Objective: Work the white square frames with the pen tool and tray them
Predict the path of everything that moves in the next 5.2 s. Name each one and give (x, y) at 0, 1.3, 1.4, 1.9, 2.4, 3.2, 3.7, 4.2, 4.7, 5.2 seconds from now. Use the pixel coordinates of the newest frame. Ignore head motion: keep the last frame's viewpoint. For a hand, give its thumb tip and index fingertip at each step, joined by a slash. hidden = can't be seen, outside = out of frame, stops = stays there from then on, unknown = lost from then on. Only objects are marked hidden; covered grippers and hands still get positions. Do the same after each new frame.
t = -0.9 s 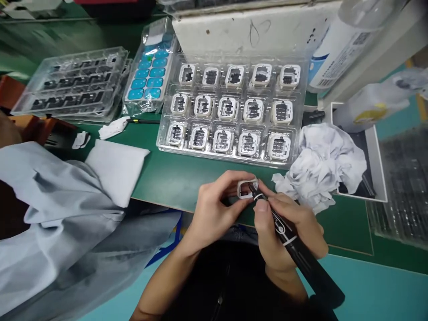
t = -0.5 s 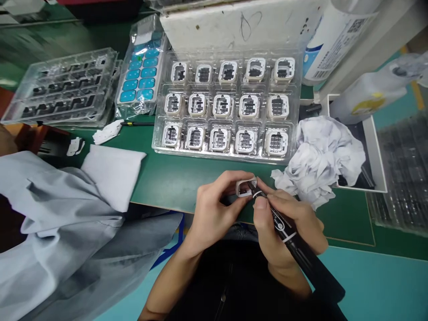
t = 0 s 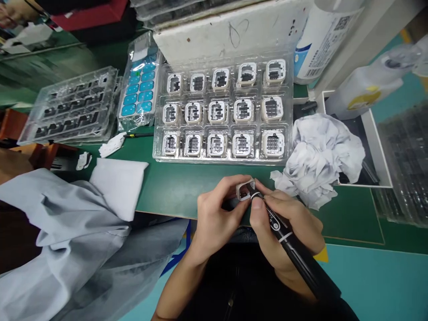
black pen tool: (292, 244) (315, 245) (326, 251) (320, 243) (314, 236) (316, 247) (294, 241) (292, 239) (288, 241) (285, 242)
white square frame: (245, 190) (244, 189) (244, 188) (197, 80) stops
white square frame: (221, 78) (221, 78) (221, 78) (221, 78) (225, 70) (218, 179) (240, 191) stops
left hand: (250, 197)/(251, 180) (264, 209)/(247, 179) (261, 205)/(245, 175) (196, 85)/(189, 62) (237, 82)/(228, 68) (240, 187)/(225, 159) (247, 199)/(247, 178) (248, 198)/(247, 179) stops
right hand: (254, 196)/(258, 204) (268, 205)/(276, 212) (277, 207)/(285, 214) (282, 203)/(292, 209) (280, 201)/(286, 205) (274, 204)/(283, 210) (250, 201)/(254, 202) (250, 198)/(253, 199) unknown

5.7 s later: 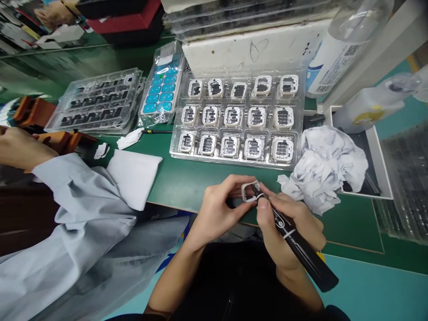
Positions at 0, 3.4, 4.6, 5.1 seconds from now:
black pen tool: (294, 239) hidden (297, 246) (288, 250)
white square frame: (251, 191) (238, 88) stops
white square frame: (262, 86) (253, 193) stops
left hand: (258, 201)/(256, 183) (263, 209)/(262, 181) (256, 202)/(259, 183) (255, 203)/(258, 185)

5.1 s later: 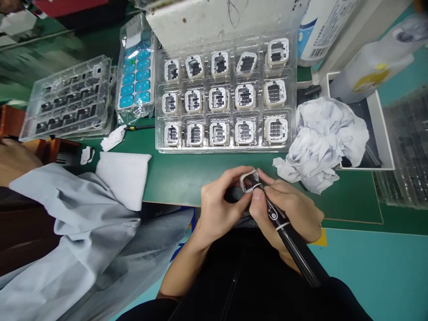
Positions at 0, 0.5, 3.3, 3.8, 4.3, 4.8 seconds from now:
black pen tool: (286, 234) (289, 233) hidden hidden (302, 215) (304, 224)
white square frame: (249, 181) (249, 182) hidden (245, 54) stops
white square frame: (278, 52) (278, 52) (294, 33) (256, 169) (256, 177) (252, 177)
left hand: (252, 189)/(253, 171) (252, 190)/(254, 171) (278, 48)/(294, 18) (274, 192)/(261, 157) (263, 190)/(260, 165) (260, 186)/(258, 169)

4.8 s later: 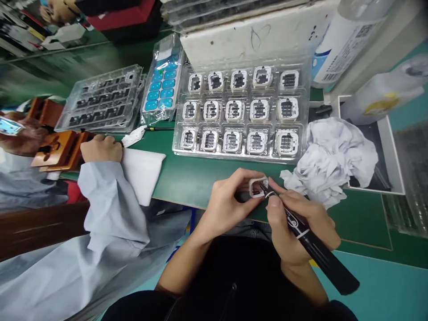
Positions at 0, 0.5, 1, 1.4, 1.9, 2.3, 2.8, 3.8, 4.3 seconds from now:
black pen tool: (308, 239) (301, 237) (300, 240) (297, 241) (312, 247) (305, 242) (309, 246) (321, 243) (251, 197)
white square frame: (259, 187) (259, 188) (260, 190) (259, 190) (260, 191) (262, 190) (262, 191) (316, 54) (316, 54)
left hand: (266, 197)/(265, 180) (265, 196)/(264, 180) (266, 195)/(265, 180) (266, 196)/(263, 180) (270, 202)/(264, 180) (269, 200)/(264, 180) (269, 203)/(265, 180) (292, 81)/(296, 42) (268, 208)/(265, 194)
right hand: (266, 196)/(271, 200) (265, 193)/(267, 199) (267, 193)/(272, 202) (266, 196)/(266, 201) (271, 197)/(275, 204) (267, 194)/(272, 203) (268, 200)/(273, 207) (288, 204)/(298, 202) (268, 206)/(253, 192)

